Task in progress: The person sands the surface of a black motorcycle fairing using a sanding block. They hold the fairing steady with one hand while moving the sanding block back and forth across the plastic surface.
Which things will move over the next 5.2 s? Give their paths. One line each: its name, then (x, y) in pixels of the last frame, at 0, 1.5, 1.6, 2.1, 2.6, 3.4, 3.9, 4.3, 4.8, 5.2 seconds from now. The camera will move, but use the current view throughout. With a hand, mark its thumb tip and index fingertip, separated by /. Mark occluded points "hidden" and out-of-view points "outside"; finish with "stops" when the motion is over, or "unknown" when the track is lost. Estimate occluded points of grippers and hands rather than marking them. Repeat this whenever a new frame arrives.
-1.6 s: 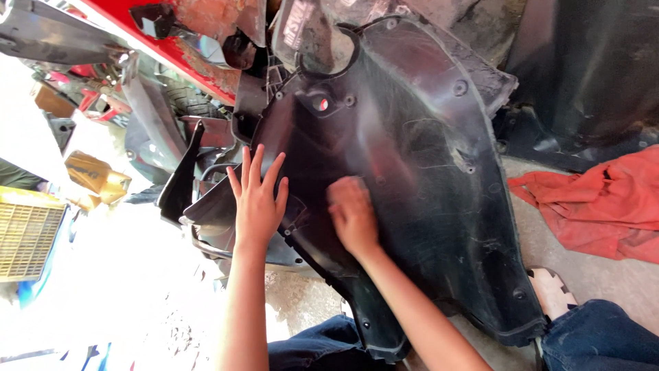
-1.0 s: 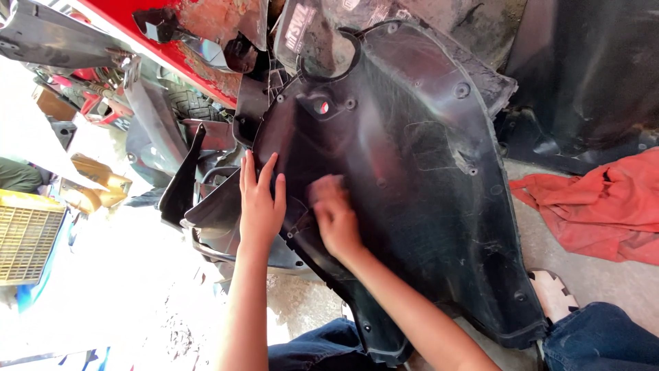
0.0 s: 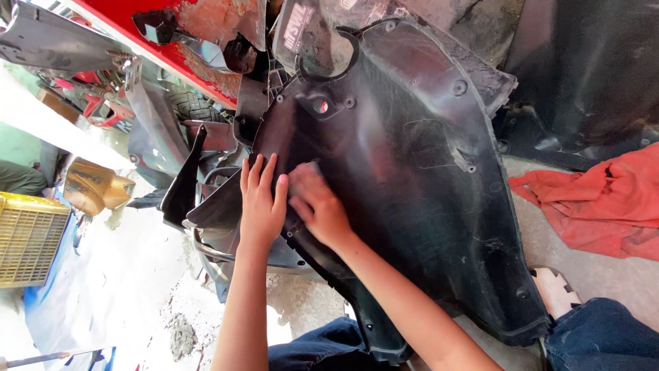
small grey-red sanding pad: (304, 176) (356, 148) (329, 168) (306, 193) (325, 192) (335, 198) (334, 203) (334, 197) (305, 216) (306, 220)
left hand: (283, 179)/(273, 157) (294, 181)/(274, 155) (291, 181)/(274, 155) (287, 180)/(274, 156) (287, 181)/(275, 157) (296, 183)/(275, 155) stops
right hand: (297, 196)/(297, 172) (339, 162)/(343, 141) (320, 182)/(321, 159) (303, 210)/(298, 189) (320, 209)/(315, 198) (333, 214)/(328, 194) (335, 218)/(330, 200) (338, 215)/(335, 191) (314, 232)/(305, 210) (315, 238)/(303, 217)

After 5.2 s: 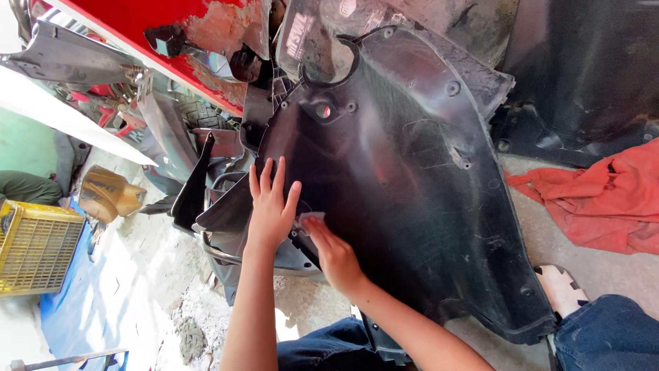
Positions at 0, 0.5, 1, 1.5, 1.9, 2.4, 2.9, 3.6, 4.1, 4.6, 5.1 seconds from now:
small grey-red sanding pad: (311, 222) (342, 205) (341, 213) (320, 238) (322, 233) (318, 241) (355, 212) (325, 234) (349, 214) (381, 191) (394, 184)
left hand: (298, 186)/(282, 159) (292, 190)/(276, 162) (290, 191)/(277, 162) (291, 191)/(277, 161) (291, 192)/(277, 160) (289, 191)/(276, 160) (293, 196)/(275, 160) stops
right hand: (320, 240)/(308, 219) (342, 223)/(330, 206) (351, 225)/(338, 211) (325, 252)/(314, 237) (318, 247)/(316, 234) (313, 262)/(309, 248) (337, 233)/(337, 222) (319, 254)/(316, 240) (340, 234)/(337, 223) (362, 210)/(360, 197) (377, 195)/(379, 180)

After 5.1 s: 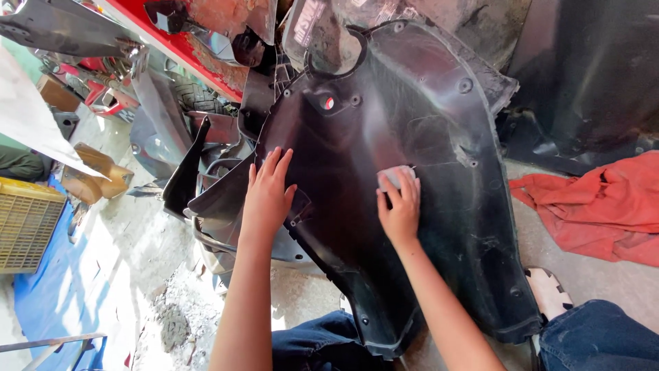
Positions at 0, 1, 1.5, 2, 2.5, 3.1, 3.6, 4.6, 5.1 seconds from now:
small grey-red sanding pad: (397, 179) (353, 221) (343, 225) (337, 228) (326, 235) (340, 219) (313, 229) (308, 230) (329, 249)
left hand: (293, 187)/(288, 150) (297, 186)/(291, 152) (298, 186)/(290, 151) (311, 195)/(303, 166) (290, 224)/(298, 190) (298, 225)/(295, 188) stops
right hand: (379, 190)/(382, 175) (341, 237)/(342, 224) (332, 249)/(332, 230) (343, 237)/(334, 222) (318, 255)/(323, 232) (329, 234)/(331, 218) (312, 242)/(313, 227) (303, 251)/(296, 238) (318, 263)/(313, 252)

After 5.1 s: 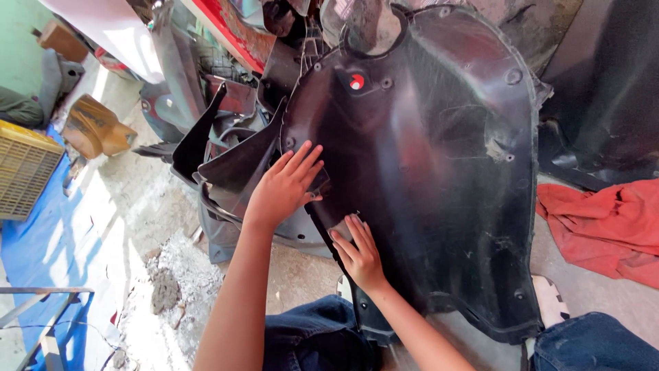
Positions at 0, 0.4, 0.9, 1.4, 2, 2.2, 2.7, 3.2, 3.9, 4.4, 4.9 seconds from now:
small grey-red sanding pad: (347, 229) (341, 218) (342, 222) (340, 218) (346, 222) (326, 196) (326, 199) (330, 202) (339, 217) (343, 225) (342, 217)
left hand: (316, 199)/(319, 158) (314, 197)/(319, 156) (313, 195)/(317, 155) (313, 191)/(319, 157) (313, 192)/(316, 168) (315, 191)/(317, 167) (313, 191)/(316, 166) (314, 194)/(317, 157) (314, 197)/(315, 148) stops
right hand: (333, 242)/(331, 230) (330, 232)/(331, 219) (332, 236)/(331, 222) (330, 232)/(329, 219) (332, 235)/(333, 221) (315, 213)/(316, 199) (315, 214)/(316, 200) (317, 219)/(317, 204) (327, 236)/(327, 221) (327, 238)/(328, 224) (327, 233)/(324, 219)

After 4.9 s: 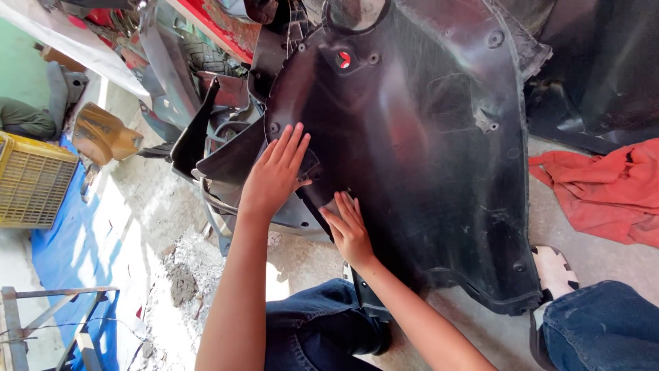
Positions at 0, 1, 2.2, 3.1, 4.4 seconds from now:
small grey-red sanding pad: (339, 204) (346, 213) (339, 203) (338, 207) (346, 221)
right hand: (326, 220)/(321, 207) (334, 222)/(341, 211) (324, 217)/(330, 196) (328, 224)/(329, 209) (336, 234)/(332, 221)

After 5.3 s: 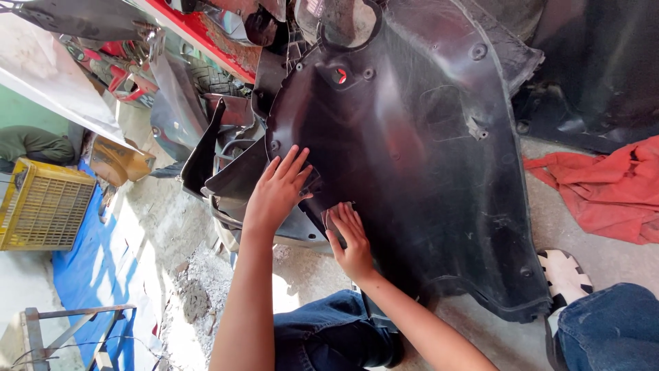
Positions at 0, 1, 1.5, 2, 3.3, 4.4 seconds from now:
small grey-red sanding pad: (340, 216) (348, 207) (334, 204) (347, 180) (342, 184) (358, 174)
right hand: (332, 228)/(337, 208) (349, 217)/(343, 204) (340, 216)/(330, 200) (348, 197)/(337, 179) (330, 202)/(331, 187) (344, 192)/(344, 178)

